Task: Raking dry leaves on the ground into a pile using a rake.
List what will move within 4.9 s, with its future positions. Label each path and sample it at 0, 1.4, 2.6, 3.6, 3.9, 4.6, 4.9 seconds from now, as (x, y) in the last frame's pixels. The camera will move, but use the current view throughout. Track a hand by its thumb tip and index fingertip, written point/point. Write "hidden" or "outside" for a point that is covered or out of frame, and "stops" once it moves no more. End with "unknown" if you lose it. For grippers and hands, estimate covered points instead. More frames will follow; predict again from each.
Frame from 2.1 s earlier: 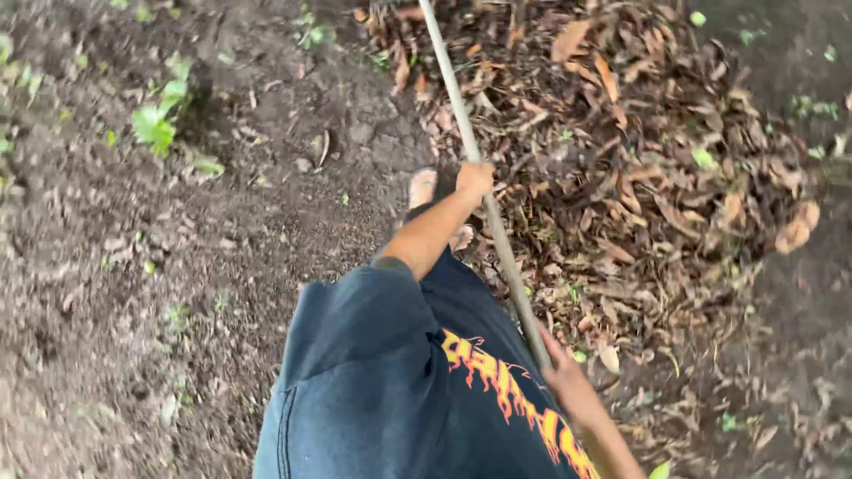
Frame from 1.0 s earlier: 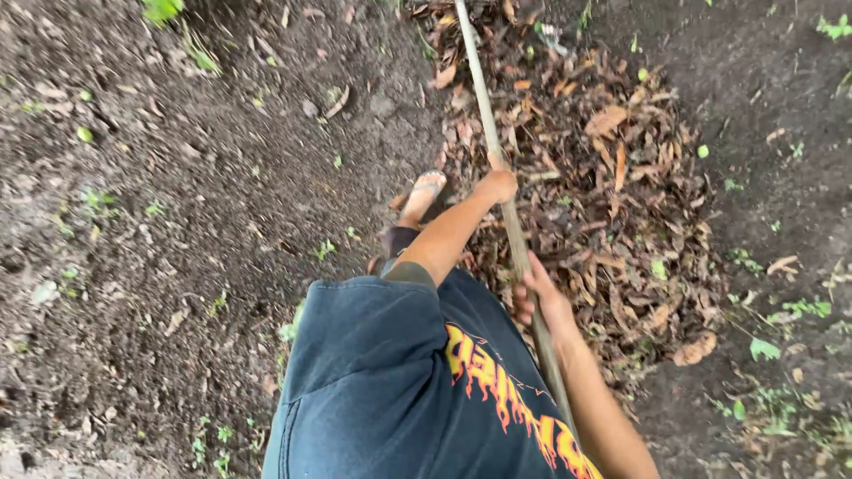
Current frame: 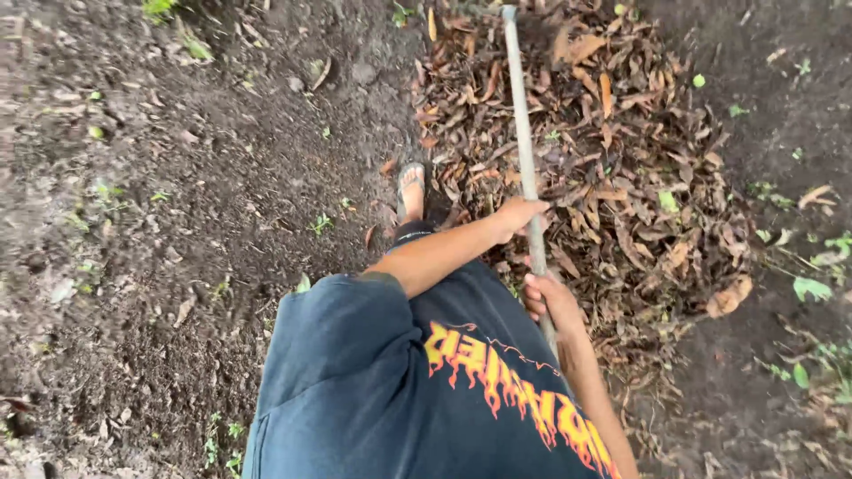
rake with long wooden handle: (530, 189) (547, 166) outside outside outside outside outside
left hand: (548, 205)/(545, 211) (564, 185)/(562, 190) outside outside outside outside outside
right hand: (531, 277)/(523, 260) (542, 233)/(541, 242) outside outside outside outside outside

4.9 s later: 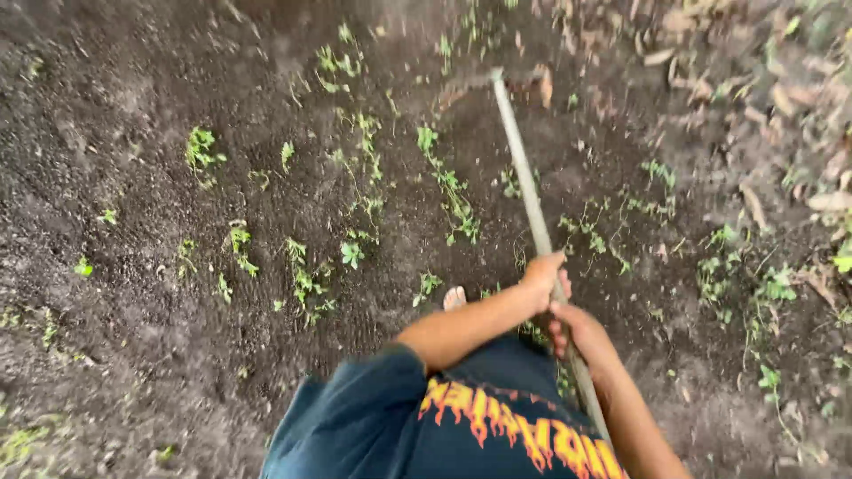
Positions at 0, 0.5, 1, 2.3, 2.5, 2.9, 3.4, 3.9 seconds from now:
rake with long wooden handle: (539, 233) (576, 96) outside outside outside outside outside outside
left hand: (562, 251)/(562, 260) (593, 118)/(593, 127) (582, 5)/(583, 12) outside outside outside outside outside
right hand: (555, 305)/(559, 326) (601, 130)/(600, 142) outside outside outside outside outside outside

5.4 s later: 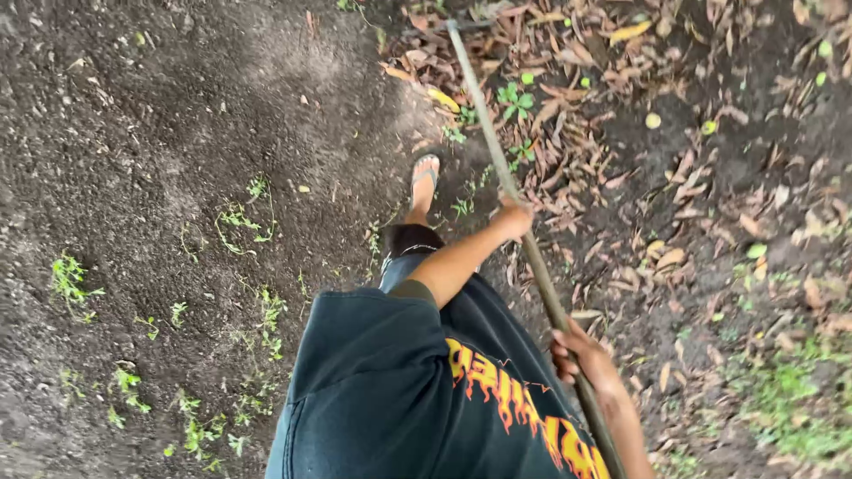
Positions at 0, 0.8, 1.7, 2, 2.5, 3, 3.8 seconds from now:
rake with long wooden handle: (511, 193) (530, 124) (504, 222) (496, 244) (447, 163) (464, 204) (548, 294)
left hand: (534, 230)/(526, 225) (543, 123)/(524, 114) (516, 243)/(506, 230) (511, 261)/(491, 245) (445, 128)/(422, 121) (469, 182)/(458, 176) (558, 326)/(532, 286)
right hand: (557, 332)/(551, 314) (532, 194)/(529, 176) (516, 379)/(525, 349) (522, 421)/(534, 383) (459, 220)/(466, 190) (494, 284)/(488, 285) outside/(549, 458)

